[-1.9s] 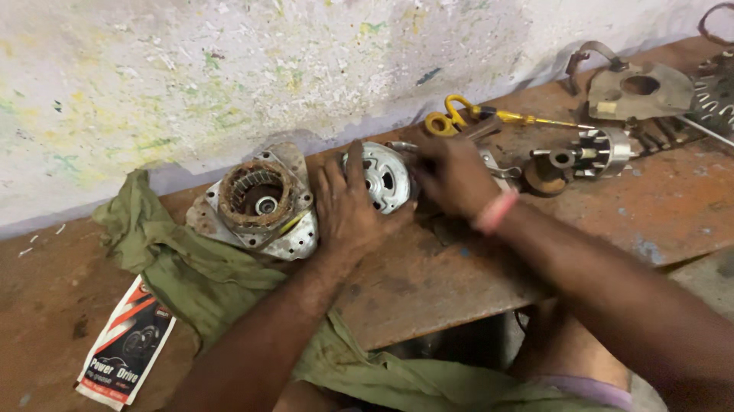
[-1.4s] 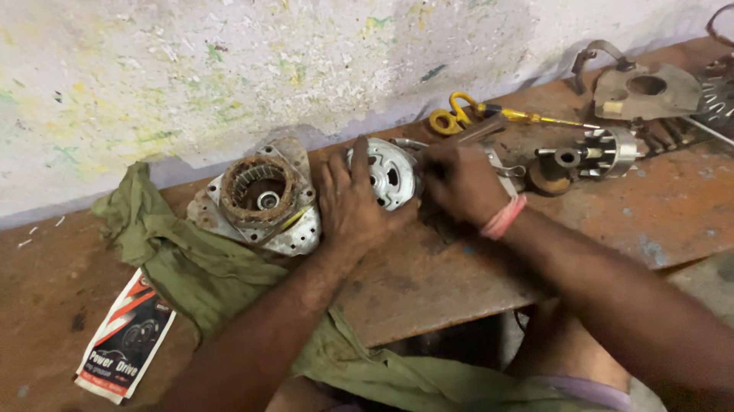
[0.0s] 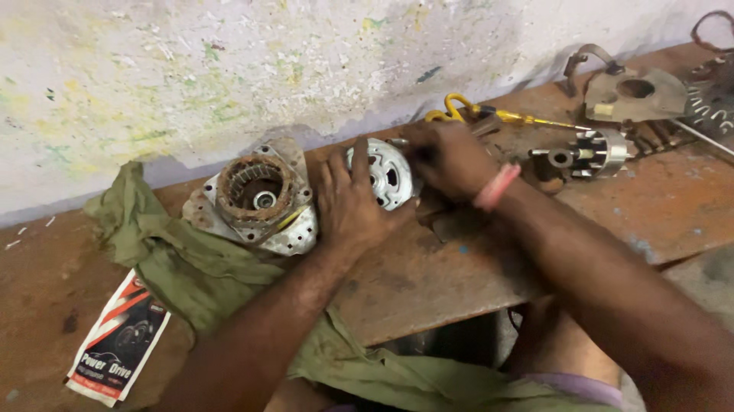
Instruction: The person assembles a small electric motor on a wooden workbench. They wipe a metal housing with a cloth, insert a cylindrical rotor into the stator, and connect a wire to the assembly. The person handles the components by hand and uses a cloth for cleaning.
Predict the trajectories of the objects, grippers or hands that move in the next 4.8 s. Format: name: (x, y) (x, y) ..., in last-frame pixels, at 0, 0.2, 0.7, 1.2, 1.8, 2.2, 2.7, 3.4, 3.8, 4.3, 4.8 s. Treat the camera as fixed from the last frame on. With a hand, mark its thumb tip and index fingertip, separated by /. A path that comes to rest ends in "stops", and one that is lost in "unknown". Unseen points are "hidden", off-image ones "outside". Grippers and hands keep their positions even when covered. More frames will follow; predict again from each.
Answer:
round silver motor end cover: (383, 175) (383, 175) (383, 175) (376, 164) (380, 166) (371, 160) (374, 173) (379, 176) (384, 177) (380, 177) (378, 178)
left hand: (414, 204)/(359, 136) (412, 204)/(358, 136) (415, 203)/(360, 136) (418, 202)/(347, 126) (419, 203)/(375, 135) (418, 198)/(341, 124) (410, 207)/(354, 131) (407, 210)/(359, 134) (410, 210)/(368, 138) (411, 213)/(353, 130) (403, 216)/(362, 139)
right hand: (410, 164)/(400, 149) (415, 170)/(409, 160) (402, 154)/(401, 146) (450, 182)/(443, 173) (422, 147)/(438, 153) (467, 113)/(468, 113) (436, 202)/(433, 189) (409, 161)/(414, 148) (394, 147)/(403, 139) (395, 148)/(394, 138) (399, 183)/(412, 173)

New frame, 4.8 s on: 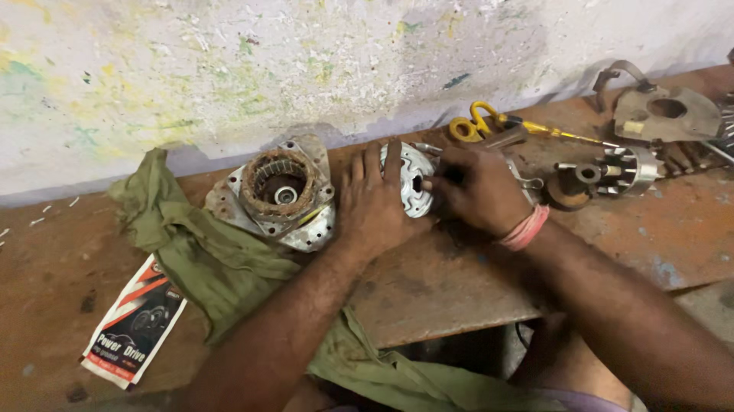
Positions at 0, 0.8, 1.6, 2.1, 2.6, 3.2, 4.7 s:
green cloth: (234, 272) (234, 272) (234, 272) (234, 272) (234, 272) (275, 306) (354, 287)
left hand: (428, 220)/(393, 140) (421, 215)/(391, 137) (428, 216)/(391, 137) (425, 219)/(390, 139) (438, 211)/(392, 130) (210, 197)/(176, 208) (400, 222)/(416, 197)
right hand: (427, 186)/(441, 177) (420, 182)/(421, 169) (415, 179)/(417, 174) (422, 170)/(423, 171) (481, 134)/(491, 129) (448, 157)/(461, 150) (421, 218)/(423, 132)

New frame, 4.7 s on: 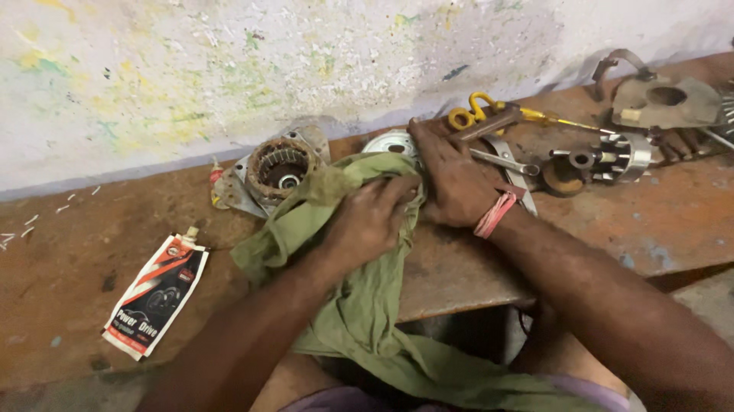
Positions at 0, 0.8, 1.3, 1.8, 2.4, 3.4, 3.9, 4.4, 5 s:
round silver motor end cover: (395, 160) (392, 160) (400, 155) (394, 165) (383, 160) (395, 170) (388, 165) (388, 165) (389, 174)
green cloth: (350, 269) (351, 274) (361, 273) (359, 273) (354, 274) (357, 266) (370, 278) (379, 278) (383, 302)
left hand: (395, 206)/(410, 182) (398, 212)/(418, 193) (407, 169)/(388, 130) (362, 201)/(367, 169) (395, 186)/(392, 169) (323, 152)/(328, 138) (428, 237)/(413, 184) (391, 187)/(388, 208) (397, 287)/(409, 246)
right hand: (417, 203)/(417, 118) (419, 199)/(421, 118) (408, 206)/(420, 119) (406, 205)/(414, 121) (413, 199)/(415, 124) (410, 216)/(411, 124) (434, 229)/(406, 228) (417, 254)/(388, 220) (390, 218)/(387, 127)

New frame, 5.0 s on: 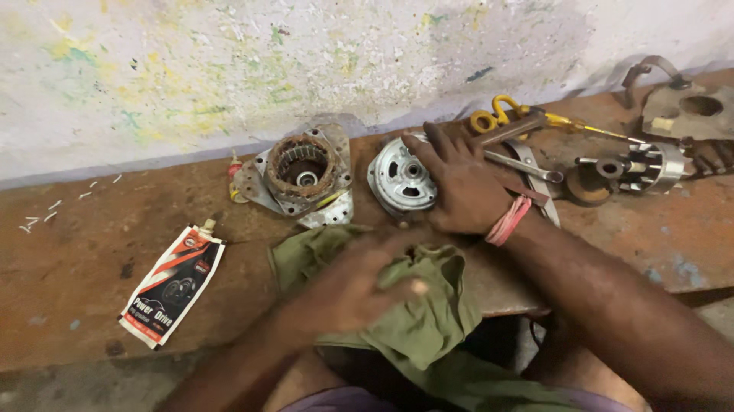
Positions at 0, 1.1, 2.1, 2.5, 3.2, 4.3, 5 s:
round silver motor end cover: (407, 175) (491, 125) (579, 158) stops
green cloth: (396, 303) (462, 366) (419, 362) stops
stator in triangular metal housing: (299, 176) (299, 176) (324, 175) (344, 183) (337, 182) (336, 183) (391, 194)
cylindrical metal rotor with shaft: (653, 167) (653, 167) (655, 164) (654, 164) (679, 93) (435, 146) (478, 154)
small yellow and red glue bottle: (236, 179) (236, 179) hidden hidden hidden hidden (297, 174)
left hand: (412, 290)/(425, 249) (417, 389)/(423, 370) (289, 139)/(282, 148) (305, 150)/(302, 154) (324, 154)/(302, 145) (318, 170)/(308, 160) (374, 179)/(352, 179)
right hand: (405, 219)/(407, 128) (473, 161)/(503, 108) (650, 128)/(662, 98) (645, 190)/(646, 138) (661, 146)/(649, 98) (424, 166)/(436, 124) (472, 177)/(484, 123)

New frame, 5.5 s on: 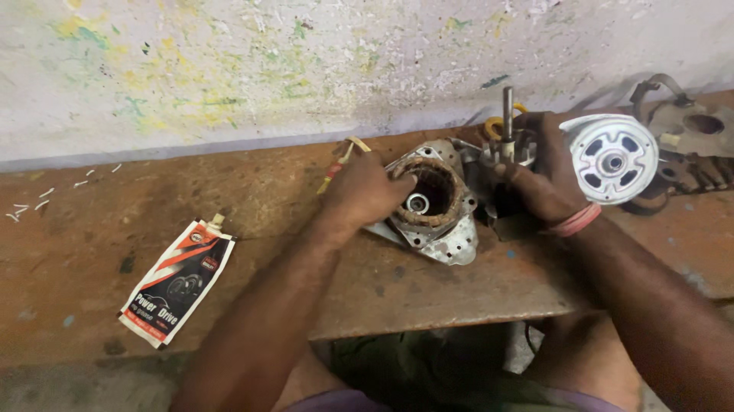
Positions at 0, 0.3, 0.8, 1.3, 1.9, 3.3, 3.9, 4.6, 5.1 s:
stator in triangular metal housing: (425, 199) (428, 208) (428, 208) (428, 208) (428, 208) (428, 208) (428, 208) (422, 209) (421, 214)
cylindrical metal rotor with shaft: (508, 151) (472, 125) (441, 167) (434, 184) (435, 186) (435, 188) (427, 188) (420, 185) (420, 185)
left hand: (409, 183)/(384, 178) (437, 126)/(421, 88) (440, 137)/(438, 120) (440, 157)/(440, 138) (445, 163)/(442, 141) (446, 166)/(447, 145) (441, 168)/(442, 149) (429, 260)/(391, 155) (425, 253)/(388, 158)
right hand: (495, 166)/(512, 121) (448, 156)/(495, 83) (429, 209)/(458, 117) (463, 137)/(450, 131) (457, 139)/(444, 140) (444, 153)/(441, 153) (451, 167)/(439, 138) (417, 216)/(415, 155) (416, 216)/(410, 157)

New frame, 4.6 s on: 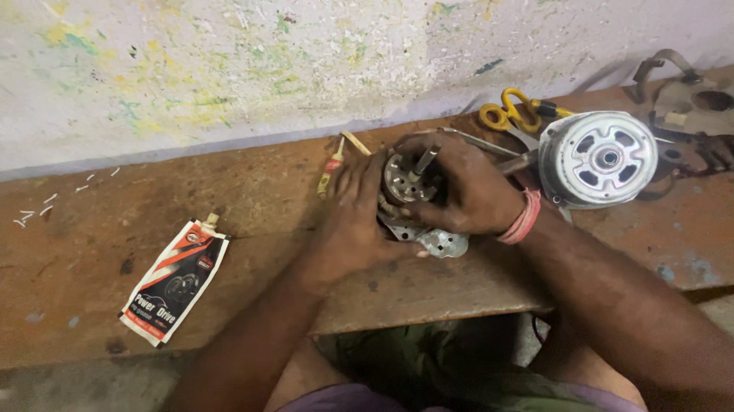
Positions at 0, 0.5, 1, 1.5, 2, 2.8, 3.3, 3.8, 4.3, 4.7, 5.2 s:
round silver motor end cover: (600, 159) (600, 159) (600, 159) (600, 159) (600, 159) (600, 159) (600, 159) (600, 159) (600, 159) (600, 159) (585, 156)
cylindrical metal rotor with shaft: (412, 179) (414, 179) (410, 182) (409, 180) (413, 181) (405, 185) (410, 186) (412, 183) (408, 183) (403, 185) (394, 174)
left hand: (426, 255)/(382, 149) (422, 247)/(380, 153) (420, 246)/(379, 154) (418, 245)/(384, 153) (420, 246)/(383, 153) (420, 245)/(384, 155) (422, 246)/(384, 154) (421, 247)/(385, 155) (421, 243)/(388, 155) (420, 241)/(386, 154) (416, 221)/(377, 149)
right hand: (410, 211)/(405, 148) (409, 211)/(401, 151) (383, 145)/(384, 134) (376, 96)/(392, 126) (360, 97)/(385, 126) (362, 110)/(382, 133) (367, 112)/(389, 135) (374, 98)/(389, 121) (372, 108)/(387, 123) (371, 122)/(386, 128) (532, 188)/(540, 114)

